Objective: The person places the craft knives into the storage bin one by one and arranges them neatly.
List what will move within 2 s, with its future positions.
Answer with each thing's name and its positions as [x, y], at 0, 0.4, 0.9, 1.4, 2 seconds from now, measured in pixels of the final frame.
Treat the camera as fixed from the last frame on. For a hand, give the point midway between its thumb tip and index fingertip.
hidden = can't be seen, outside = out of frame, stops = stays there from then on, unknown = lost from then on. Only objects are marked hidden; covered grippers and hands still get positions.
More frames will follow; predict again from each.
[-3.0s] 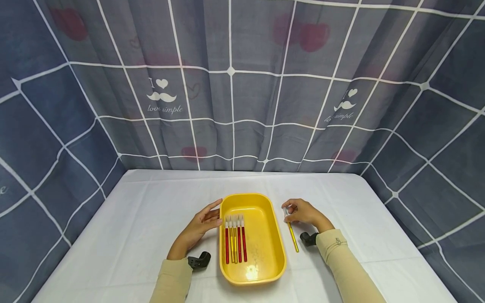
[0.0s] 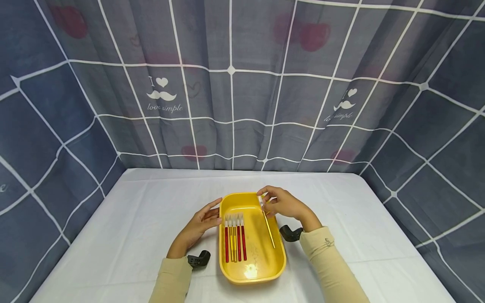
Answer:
gold craft knife with clear cap: [268, 225] [258, 226] [252, 231] [250, 232] [246, 236]
right hand: [259, 204] [250, 207] [246, 212] [244, 214] [242, 219]

